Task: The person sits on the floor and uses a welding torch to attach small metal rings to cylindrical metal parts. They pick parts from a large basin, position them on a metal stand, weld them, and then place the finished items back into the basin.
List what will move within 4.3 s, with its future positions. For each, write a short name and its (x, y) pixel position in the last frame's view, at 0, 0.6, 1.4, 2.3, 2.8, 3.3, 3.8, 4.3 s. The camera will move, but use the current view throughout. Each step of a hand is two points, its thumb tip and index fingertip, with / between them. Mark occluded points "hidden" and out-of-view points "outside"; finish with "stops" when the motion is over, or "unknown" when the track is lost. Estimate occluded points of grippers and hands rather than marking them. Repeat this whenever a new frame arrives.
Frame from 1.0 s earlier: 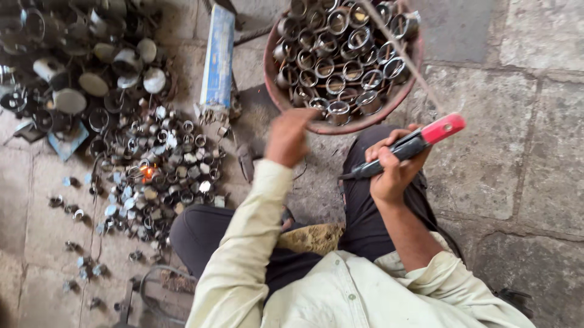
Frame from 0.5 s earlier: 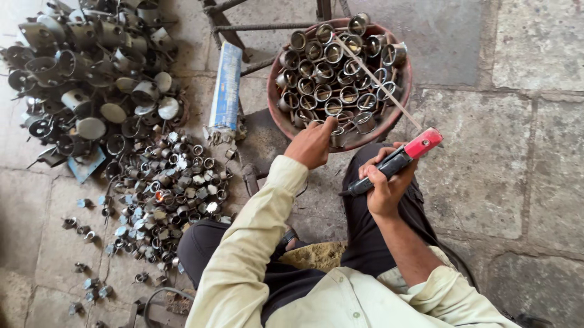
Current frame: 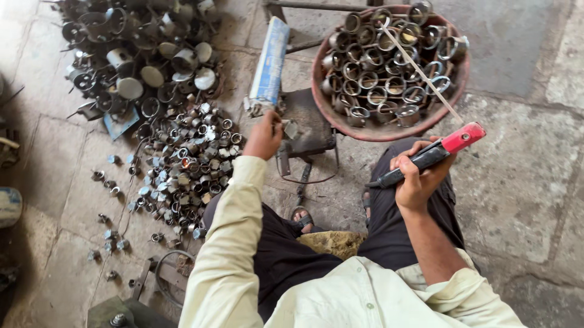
red and black welding electrode holder with rod: (433, 155) (367, 166) (360, 166) (355, 168) (352, 168) (364, 162) stops
left hand: (280, 124)/(277, 117) (276, 133)/(275, 128) stops
right hand: (405, 161)/(436, 140) (344, 180)/(367, 161) (340, 182)/(360, 163) (337, 183)/(358, 159) (334, 183)/(355, 158) (343, 175)/(361, 162) stops

